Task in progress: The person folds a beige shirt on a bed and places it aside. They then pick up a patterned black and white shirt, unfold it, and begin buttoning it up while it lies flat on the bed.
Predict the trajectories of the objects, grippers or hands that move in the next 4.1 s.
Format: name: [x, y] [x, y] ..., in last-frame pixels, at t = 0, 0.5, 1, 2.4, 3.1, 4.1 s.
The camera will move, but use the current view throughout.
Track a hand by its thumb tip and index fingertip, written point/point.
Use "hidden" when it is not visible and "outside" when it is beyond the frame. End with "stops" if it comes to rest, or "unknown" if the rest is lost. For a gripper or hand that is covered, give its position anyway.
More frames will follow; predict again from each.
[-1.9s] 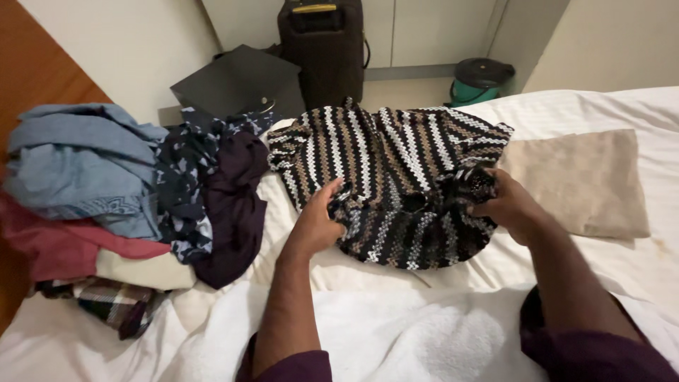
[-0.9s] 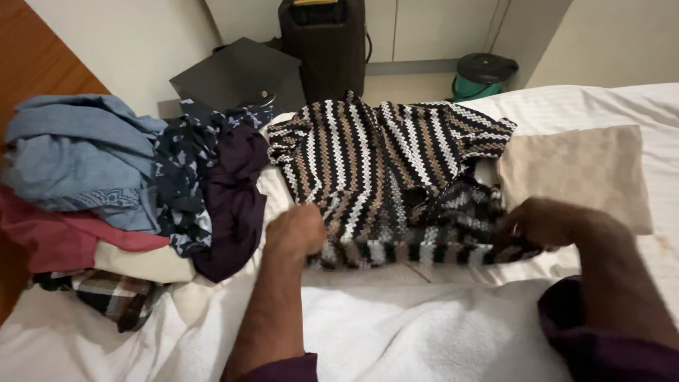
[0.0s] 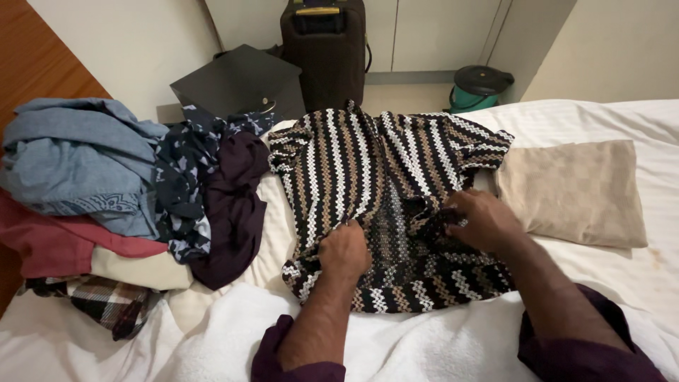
left hand: [359, 256]/[348, 235] [363, 219]/[359, 227] [369, 272]/[369, 260] [371, 268]/[390, 246] [373, 259]/[387, 244] [389, 251]/[390, 238]
right hand: [450, 229]/[445, 203] [430, 234]/[426, 229] [405, 231]/[411, 224] [404, 293]/[408, 292] [394, 260]/[395, 255] [396, 263]/[399, 256]

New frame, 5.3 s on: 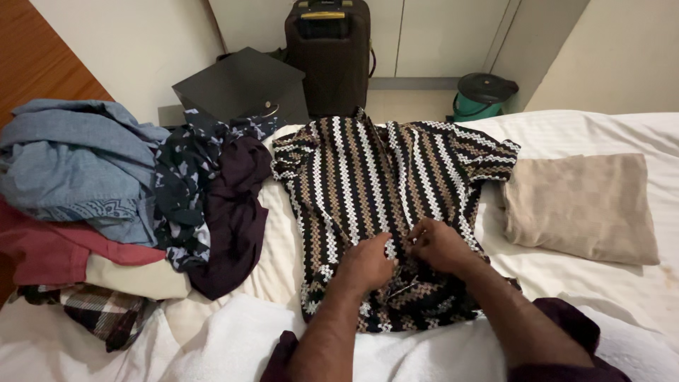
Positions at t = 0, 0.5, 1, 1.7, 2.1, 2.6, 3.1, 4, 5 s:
black, white and brown striped shirt: [388, 219] [388, 220] [393, 219] [388, 221] [389, 221] [388, 221] [389, 221] [388, 203] [393, 195]
left hand: [396, 261]/[385, 235] [394, 313]/[386, 299] [361, 210]/[365, 196] [401, 260]/[399, 242] [400, 307]/[393, 288] [398, 333]/[377, 266] [399, 303]/[385, 297] [388, 151]/[373, 141] [332, 92]/[331, 91]
right hand: [413, 251]/[413, 240] [422, 305]/[417, 297] [453, 196]/[448, 204] [417, 288]/[419, 302] [431, 259]/[427, 262] [440, 310]/[438, 286] [461, 261]/[470, 261] [408, 157]/[405, 153] [429, 92]/[430, 89]

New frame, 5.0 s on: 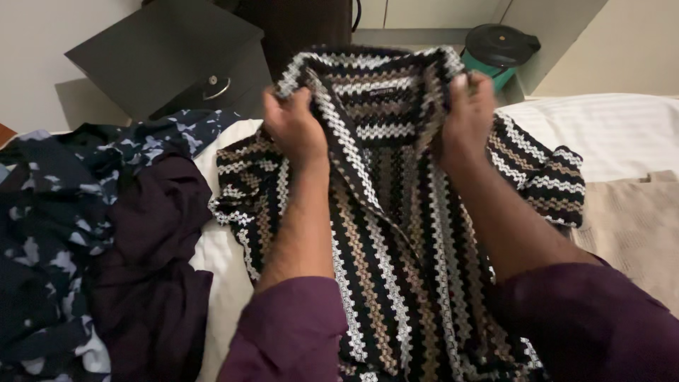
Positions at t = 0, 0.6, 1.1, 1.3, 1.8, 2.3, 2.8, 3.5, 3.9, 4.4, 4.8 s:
black, white and brown striped shirt: [395, 242] [391, 247] [391, 258] [393, 269] [408, 318] [407, 319] [404, 324] [405, 327] [406, 322] [409, 344] [408, 335]
left hand: [302, 91]/[300, 89] [377, 149]/[361, 149] [375, 179]/[362, 148] [386, 245]/[379, 209] [433, 376]/[425, 374] outside outside outside outside outside outside
right hand: [448, 87]/[449, 81] [398, 154]/[404, 150] [386, 189]/[386, 155] [401, 245]/[398, 212] outside/[458, 381] outside outside outside outside outside outside

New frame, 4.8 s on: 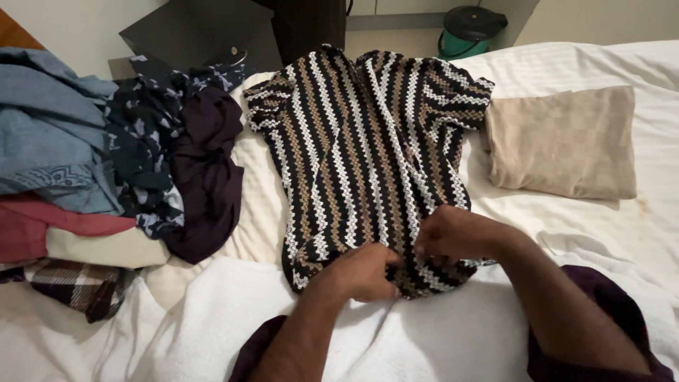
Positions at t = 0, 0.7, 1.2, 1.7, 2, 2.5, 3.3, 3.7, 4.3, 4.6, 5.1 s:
left hand: [389, 295]/[400, 260] [384, 244]/[384, 230] [380, 227]/[372, 208] [386, 215]/[373, 207] [389, 203]/[373, 203] [353, 171]/[359, 205] [382, 195]/[378, 204] [379, 194]/[376, 192] [372, 195]/[368, 196] stops
right hand: [418, 251]/[417, 254] [416, 223]/[410, 216] [386, 226]/[398, 224] [392, 222]/[397, 215] [394, 203]/[400, 210] [412, 182]/[419, 186] [389, 203]/[398, 201] [395, 206]/[390, 187] [376, 256]/[398, 249] [393, 236]/[391, 237] [404, 205]/[399, 208]

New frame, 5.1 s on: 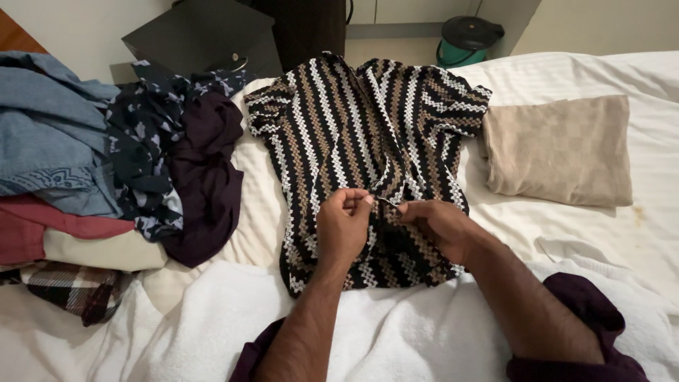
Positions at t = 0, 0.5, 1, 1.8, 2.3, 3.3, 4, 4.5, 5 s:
left hand: [370, 197]/[367, 198] [383, 203]/[382, 199] [382, 205]/[383, 200] [384, 214]/[383, 216] [380, 215]/[372, 205] [378, 212]/[369, 205] [394, 240]/[377, 219] [381, 211]/[375, 197] [377, 211]/[373, 196]
right hand: [402, 211]/[398, 214] [408, 192]/[410, 200] [393, 209]/[394, 204] [392, 215]/[394, 217] [387, 225]/[389, 223] [392, 214]/[392, 219] [398, 214]/[400, 222] [393, 203]/[394, 200] [385, 213]/[391, 207]

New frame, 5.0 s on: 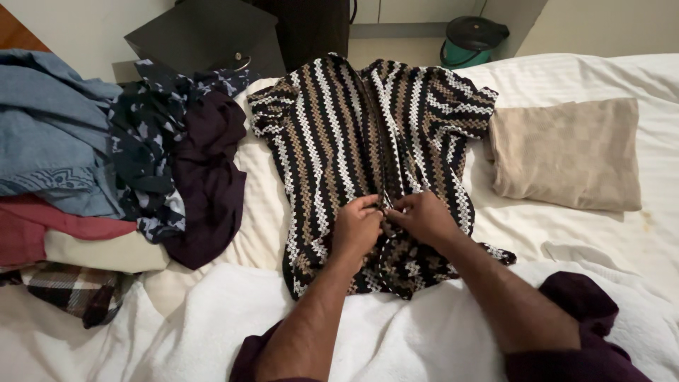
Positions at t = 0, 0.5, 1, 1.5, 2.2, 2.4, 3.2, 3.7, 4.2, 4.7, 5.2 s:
left hand: [380, 213]/[377, 198] [377, 194]/[372, 196] [382, 188]/[379, 188] [379, 187]/[378, 189] [380, 188]/[378, 190] [381, 190]/[378, 192] [380, 190]/[379, 192] [386, 194]/[386, 197] [393, 199]/[386, 185] [398, 203]/[392, 192] [400, 196]/[400, 187]
right hand: [388, 215]/[394, 209] [396, 211]/[398, 207] [407, 194]/[405, 190] [410, 189]/[404, 186] [407, 189]/[406, 163] [401, 188]/[398, 164] [387, 191]/[391, 165] [394, 190]/[407, 154] [406, 191]/[421, 174] [418, 192]/[439, 177] [412, 188]/[432, 169]

